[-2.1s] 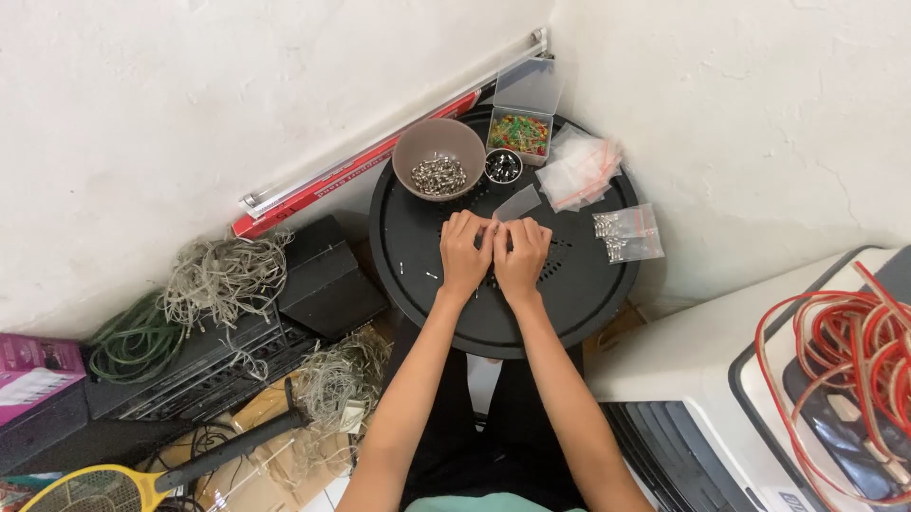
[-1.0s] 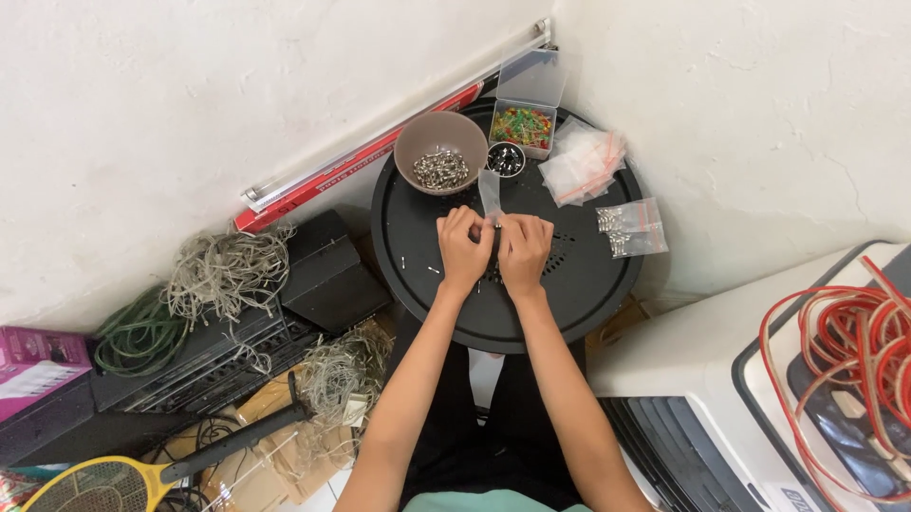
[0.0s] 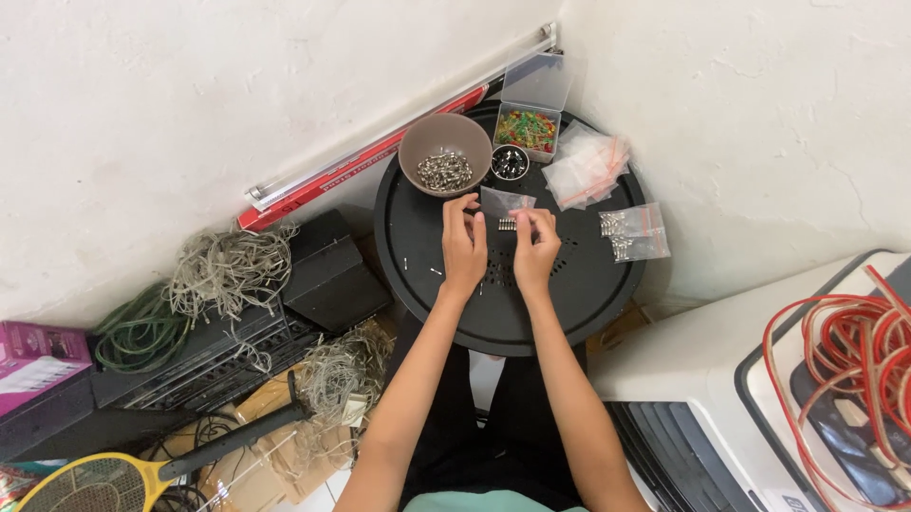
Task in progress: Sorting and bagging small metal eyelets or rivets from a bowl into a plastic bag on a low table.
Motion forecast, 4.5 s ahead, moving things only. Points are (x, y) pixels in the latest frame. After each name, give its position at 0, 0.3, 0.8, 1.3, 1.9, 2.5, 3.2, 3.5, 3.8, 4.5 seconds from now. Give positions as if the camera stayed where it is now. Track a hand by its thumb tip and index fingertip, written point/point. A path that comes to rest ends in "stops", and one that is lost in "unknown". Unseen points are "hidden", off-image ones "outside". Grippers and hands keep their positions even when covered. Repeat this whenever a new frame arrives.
small clear zip bag: (507, 203) (505, 208) (506, 212) (504, 220) (473, 211) (473, 214) (485, 226) (496, 232) (498, 232) (482, 214)
left hand: (477, 211)/(479, 197) (476, 212)/(469, 194) (502, 221)/(493, 195) (518, 234)/(512, 200) (468, 201)/(485, 194) (464, 200)/(483, 190) (486, 211)/(504, 201) (501, 222)/(520, 217) (504, 225)/(520, 222) (468, 201)/(498, 197)
right hand: (521, 209)/(508, 213) (522, 211)/(508, 218) (523, 213)/(504, 225) (522, 216)/(502, 229) (537, 223)/(536, 215) (530, 223)/(529, 222) (539, 219)/(539, 217) (536, 207)/(539, 204) (524, 213)/(527, 212) (525, 227)/(522, 218)

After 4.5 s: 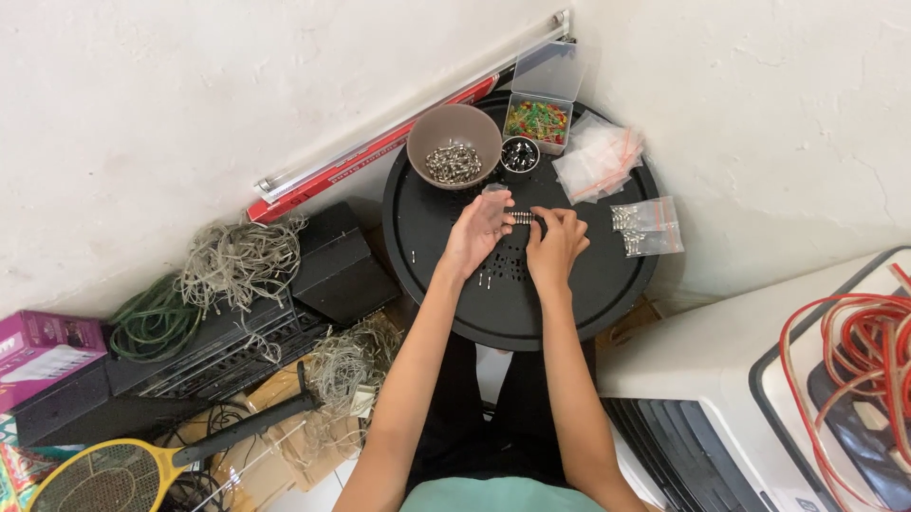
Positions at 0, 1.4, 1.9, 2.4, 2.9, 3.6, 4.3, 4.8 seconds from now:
small clear zip bag: (491, 208) (490, 210) (491, 210) (505, 221) (505, 222) (494, 213) stops
left hand: (478, 194)/(508, 191) (481, 194)/(507, 193) (480, 195)/(508, 193) (506, 209)/(524, 208) (507, 210)/(525, 209) (479, 195)/(510, 197) (479, 197)/(511, 198) (488, 201)/(514, 199)
right hand: (535, 221)/(532, 213) (534, 216)/(529, 209) (531, 223)/(532, 217) (546, 206)/(550, 208) (546, 203)/(536, 199) (527, 218)/(530, 213) (533, 214)/(535, 220) (539, 219)/(540, 208)

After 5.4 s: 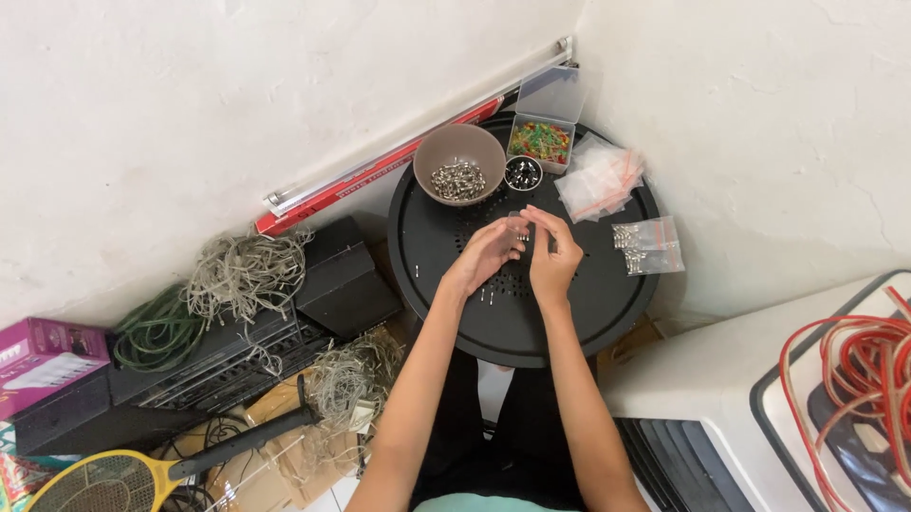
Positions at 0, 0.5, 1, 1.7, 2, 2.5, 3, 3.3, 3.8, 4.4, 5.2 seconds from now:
small clear zip bag: (505, 235) (495, 205) (503, 207) (524, 233) (503, 210) (486, 207) (508, 226) (506, 229) (472, 208) (487, 210) (512, 224)
small metal swivel: hidden (526, 238) (524, 238) (543, 212) hidden hidden hidden hidden hidden hidden hidden
small metal swivel: hidden hidden hidden hidden hidden hidden hidden hidden (521, 233) (523, 231) (547, 205)
left hand: (506, 222)/(523, 219) (480, 190)/(512, 183) (487, 195)/(518, 189) (522, 218)/(545, 223) (483, 192)/(521, 193) (458, 193)/(497, 183) (503, 211)/(526, 214) (504, 215)/(523, 222) (445, 192)/(485, 185) (464, 193)/(501, 188) (498, 206)/(531, 211)
right hand: (538, 218)/(530, 210) (534, 228)/(531, 224) (524, 240)/(527, 233) (546, 211)/(548, 208) (550, 207)/(549, 204) (538, 212)/(536, 212) (538, 214)/(534, 215) (537, 215)/(534, 214) (528, 225)/(522, 222) (526, 234)/(526, 227) (550, 205)/(546, 199)

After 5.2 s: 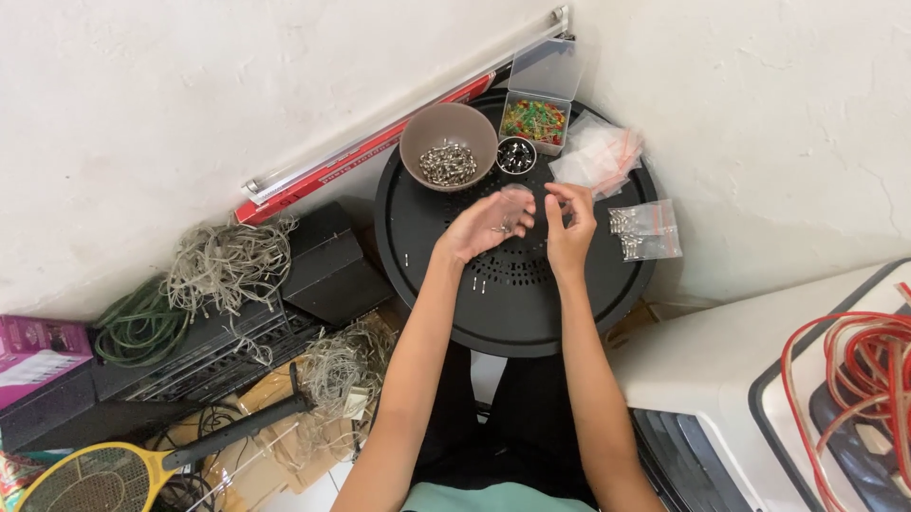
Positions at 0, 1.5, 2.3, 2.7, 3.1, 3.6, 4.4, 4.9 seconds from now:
small clear zip bag: (510, 209) (500, 202) (493, 196) (490, 193) (498, 198) (514, 214) (485, 193) (501, 198)
small metal swivel: hidden hidden hidden (514, 216) (525, 209) (525, 191) hidden hidden
left hand: (494, 190)/(530, 195) (483, 184)/(523, 178) (471, 180)/(508, 168) (468, 177)/(500, 165) (482, 181)/(509, 173) (509, 200)/(526, 198) (460, 175)/(498, 162) (486, 181)/(521, 174)
right hand: (550, 191)/(545, 183) (504, 218)/(504, 217) (539, 202)/(534, 204) (515, 220)/(517, 210) (524, 214)/(526, 210) (532, 193)/(527, 191) (539, 192)/(534, 188) (497, 215)/(539, 176)

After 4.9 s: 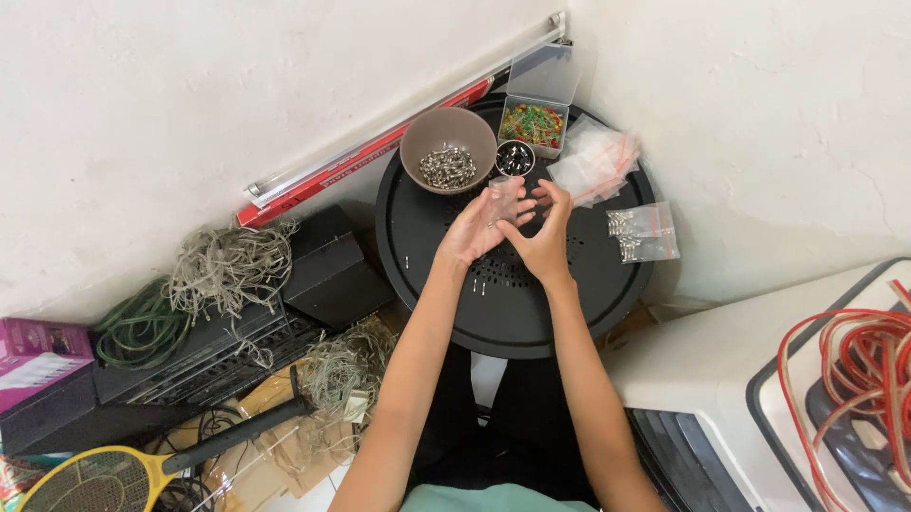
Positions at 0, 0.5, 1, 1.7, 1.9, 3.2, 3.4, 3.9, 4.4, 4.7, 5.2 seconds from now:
small clear zip bag: (503, 202) (503, 202) (486, 193) (511, 211) (516, 216) (511, 236) (506, 233) (507, 231) (505, 211) stops
small metal swivel: hidden hidden (513, 219) (547, 197) (553, 194) hidden hidden hidden (545, 184) (531, 188) (533, 187)
left hand: (488, 185)/(522, 178) (482, 183)/(521, 177) (463, 178)/(499, 163) (502, 195)/(528, 188) (510, 203)/(534, 197) (493, 225)/(534, 223) (497, 221)/(534, 217) (501, 214)/(533, 205) (495, 194)/(524, 188) (505, 199)/(529, 194) (504, 197)/(527, 190)
right hand: (498, 219)/(540, 180) (527, 201)/(555, 178) (517, 217)/(521, 212) (549, 201)/(551, 201) (556, 198)/(560, 196) (479, 203)/(476, 189) (471, 205)/(476, 198) (474, 200)/(479, 196) (546, 184)/(550, 186) (539, 191)/(535, 187) (541, 193)/(540, 182)

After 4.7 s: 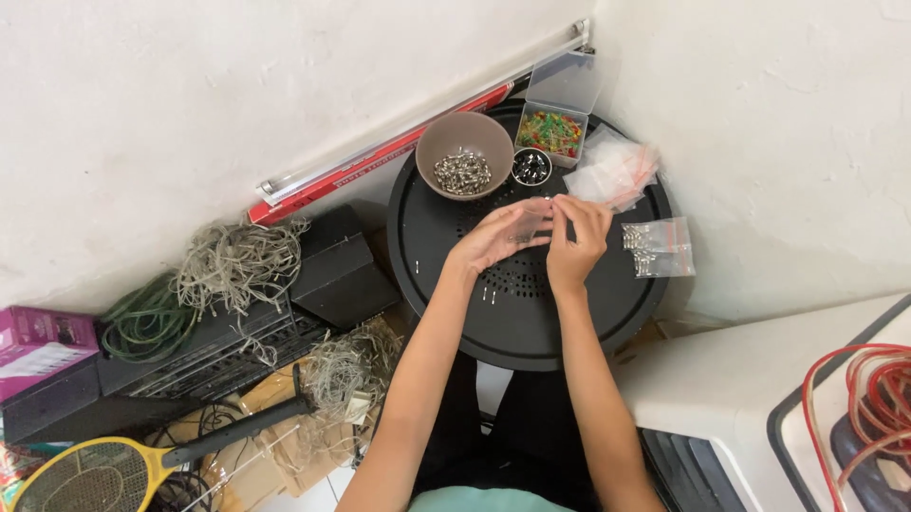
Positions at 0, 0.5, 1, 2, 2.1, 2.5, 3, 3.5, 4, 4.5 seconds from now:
small clear zip bag: (525, 222) (526, 223) (510, 204) (511, 209) (511, 209) (511, 208) (506, 208) (505, 202) (506, 202) (513, 205)
small metal swivel: hidden hidden hidden hidden hidden hidden hidden hidden (521, 231) (550, 201)
left hand: (521, 207)/(545, 202) (520, 204)/(543, 198) (487, 188)/(526, 176) (495, 190)/(529, 181) (497, 189)/(529, 182) (495, 190)/(529, 181) (492, 189)/(525, 181) (487, 184)/(519, 173) (486, 185)/(518, 175) (498, 187)/(527, 180)
right hand: (557, 201)/(553, 197) (560, 203)/(559, 192) (550, 203)/(547, 213) (516, 222)/(517, 226) (515, 220)/(518, 227) (512, 219)/(517, 228) (513, 225)/(518, 227) (541, 212)/(538, 211) (520, 234)/(524, 225) (555, 200)/(558, 199)

